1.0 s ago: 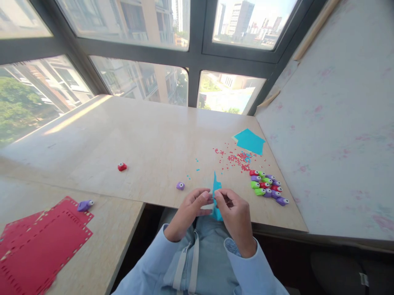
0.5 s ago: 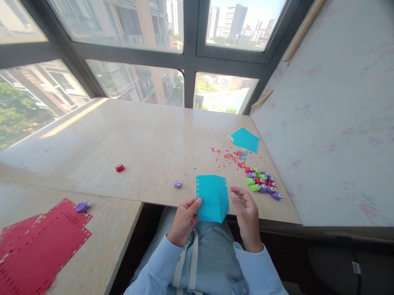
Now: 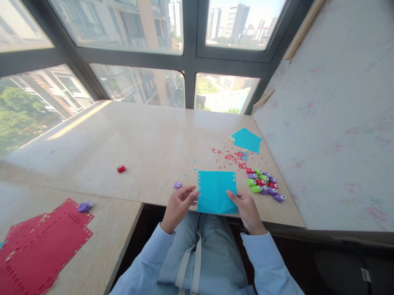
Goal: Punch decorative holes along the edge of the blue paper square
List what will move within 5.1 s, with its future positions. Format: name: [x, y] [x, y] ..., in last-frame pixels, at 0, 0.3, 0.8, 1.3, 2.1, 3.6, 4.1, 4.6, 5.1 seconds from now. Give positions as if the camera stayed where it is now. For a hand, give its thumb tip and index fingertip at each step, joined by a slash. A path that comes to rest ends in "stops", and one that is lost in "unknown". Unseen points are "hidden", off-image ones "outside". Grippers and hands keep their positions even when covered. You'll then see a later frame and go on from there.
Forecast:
blue paper square with punched edges: [217, 193] [214, 187] [211, 184] [206, 180] [206, 179] [201, 179] stops
small purple craft punch: [178, 185] [178, 185] [182, 187] [185, 184] [185, 183] stops
left hand: [196, 191]/[196, 189] [179, 184]/[181, 178] [182, 189]/[185, 185] [187, 186]/[187, 182] [186, 186]/[187, 182] [187, 179]/[179, 190] [188, 180]/[176, 189] [190, 180]/[177, 187] [191, 181]/[178, 186]
right hand: [228, 192]/[224, 192] [224, 185]/[224, 189] [221, 182]/[220, 185] [215, 178]/[215, 181] [215, 178]/[215, 180] [206, 178]/[210, 178] stops

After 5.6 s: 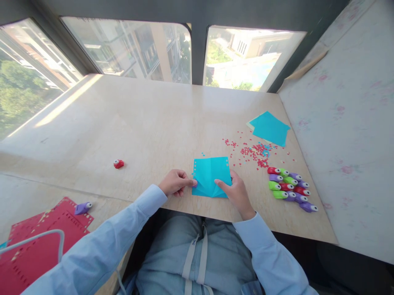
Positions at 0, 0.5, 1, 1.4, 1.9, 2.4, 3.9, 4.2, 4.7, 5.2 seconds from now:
blue paper square with punched edges: [211, 177] [212, 177] [212, 177] [213, 176] [215, 176] [225, 177] [226, 179] [224, 182] [225, 187] [224, 188]
small purple craft punch: [194, 183] [194, 183] [194, 183] [195, 183] [191, 182] [181, 177] [121, 175] stops
small green craft punch: [280, 194] [280, 194] [280, 194] [280, 194] [280, 194] [280, 194] [280, 194] [280, 194] [280, 194] [264, 195]
left hand: [199, 183]/[186, 183] [199, 183]/[186, 183] [199, 183]/[186, 182] [199, 182]/[186, 182] [195, 179]/[183, 180] [188, 179]/[183, 171] [212, 179]/[204, 168] [212, 178]/[208, 172] [212, 181]/[210, 177] [211, 182]/[209, 178]
right hand: [216, 179]/[220, 174] [217, 179]/[221, 173] [217, 180]/[221, 173] [218, 180]/[222, 174] [221, 180]/[224, 174] [232, 182]/[234, 175] [234, 184]/[235, 175] [237, 184]/[236, 177] [281, 188]/[279, 180] [260, 196]/[258, 187]

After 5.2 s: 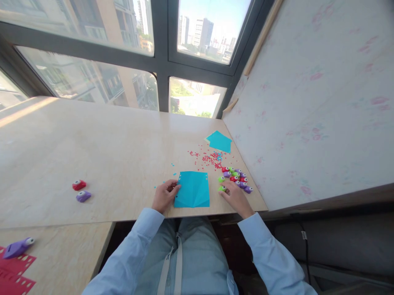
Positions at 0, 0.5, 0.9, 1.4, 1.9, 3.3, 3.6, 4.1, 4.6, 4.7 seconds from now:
small green craft punch: [222, 189] [209, 183] [208, 182] stops
right hand: [220, 191]/[218, 185] [209, 186]/[206, 178] [212, 185]/[206, 180] stops

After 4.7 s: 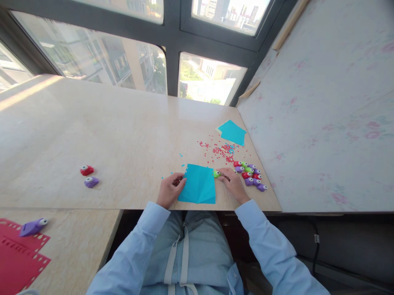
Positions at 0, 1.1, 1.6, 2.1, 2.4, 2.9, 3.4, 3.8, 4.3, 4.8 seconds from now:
right hand: [221, 176]/[216, 171] [215, 181]/[213, 175] [215, 178]/[212, 173] [214, 180]/[212, 174] [214, 180]/[214, 173] [215, 174]/[220, 182] [212, 176]/[221, 181] stops

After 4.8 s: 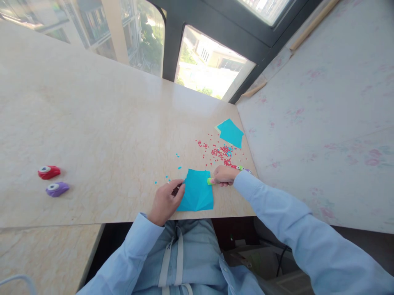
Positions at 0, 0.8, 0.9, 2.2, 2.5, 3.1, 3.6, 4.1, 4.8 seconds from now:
blue paper square with punched edges: [197, 190] [195, 190] [195, 190] [199, 203] [199, 203] [191, 189] [189, 186] stops
small green craft punch: [210, 181] [212, 182] [214, 183] [184, 201] [160, 199] [145, 195] [157, 196] [93, 181] [94, 181]
left hand: [183, 186]/[185, 184] [181, 183]/[183, 182] [181, 183]/[182, 182] [185, 203]/[183, 193] [163, 198]/[159, 194] [157, 192]/[149, 184] [166, 194]/[160, 186] [107, 174]/[97, 171] [162, 188]/[162, 185]
right hand: [210, 182]/[219, 184] [213, 185]/[210, 178] [214, 184]/[212, 179] [185, 203]/[183, 192] [193, 207]/[189, 197] [183, 212]/[183, 191] [206, 188]/[213, 176] [203, 190]/[208, 176] [216, 186]/[212, 184]

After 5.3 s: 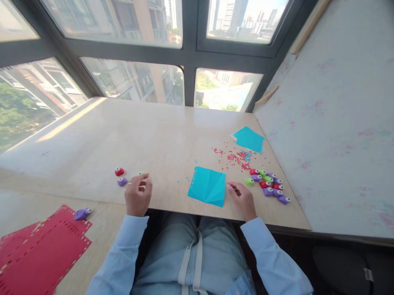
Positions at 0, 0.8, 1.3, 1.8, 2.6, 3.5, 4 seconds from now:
small green craft punch: [140, 175] [169, 185] [183, 189] [188, 189] stops
left hand: [150, 180]/[149, 175] [168, 189]/[170, 184] [181, 193]/[183, 187] [184, 193]/[187, 186] stops
right hand: [229, 186]/[228, 184] [215, 192]/[224, 183] [220, 185]/[223, 191] [219, 183]/[218, 184] [216, 180]/[216, 180] [201, 190]/[217, 173] [197, 190]/[216, 173]

